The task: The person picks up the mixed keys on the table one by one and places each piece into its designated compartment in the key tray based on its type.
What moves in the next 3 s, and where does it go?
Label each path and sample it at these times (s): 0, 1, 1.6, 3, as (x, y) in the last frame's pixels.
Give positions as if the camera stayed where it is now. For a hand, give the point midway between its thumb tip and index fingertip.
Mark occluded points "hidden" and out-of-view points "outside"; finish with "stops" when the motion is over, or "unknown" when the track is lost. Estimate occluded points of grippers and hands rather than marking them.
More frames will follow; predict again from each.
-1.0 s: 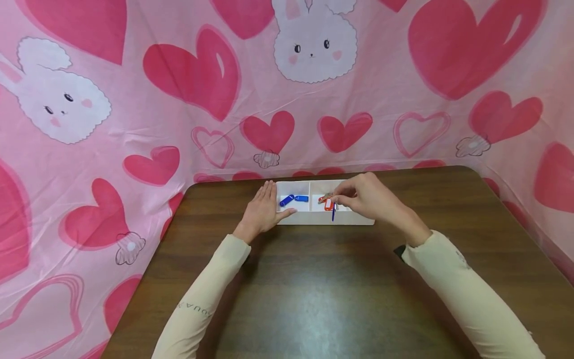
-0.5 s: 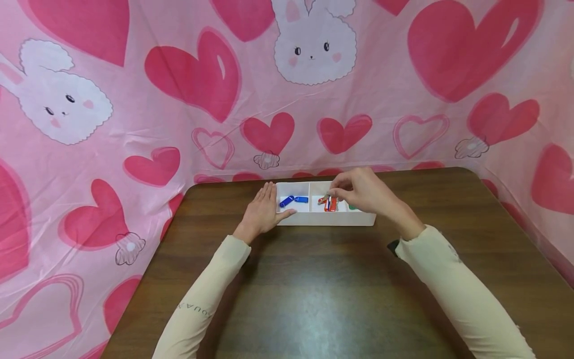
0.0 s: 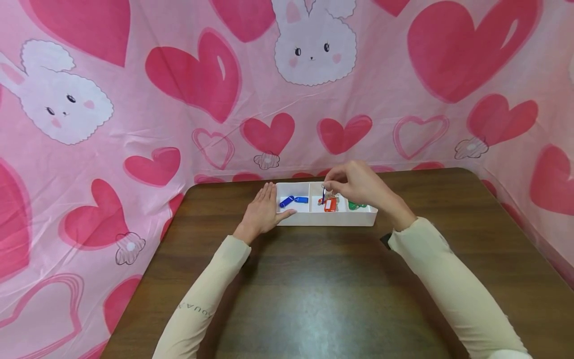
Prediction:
key with blue tag: (324, 194) (307, 186) (304, 185) (293, 191)
right hand: (326, 188) (308, 178) (302, 176) (292, 183)

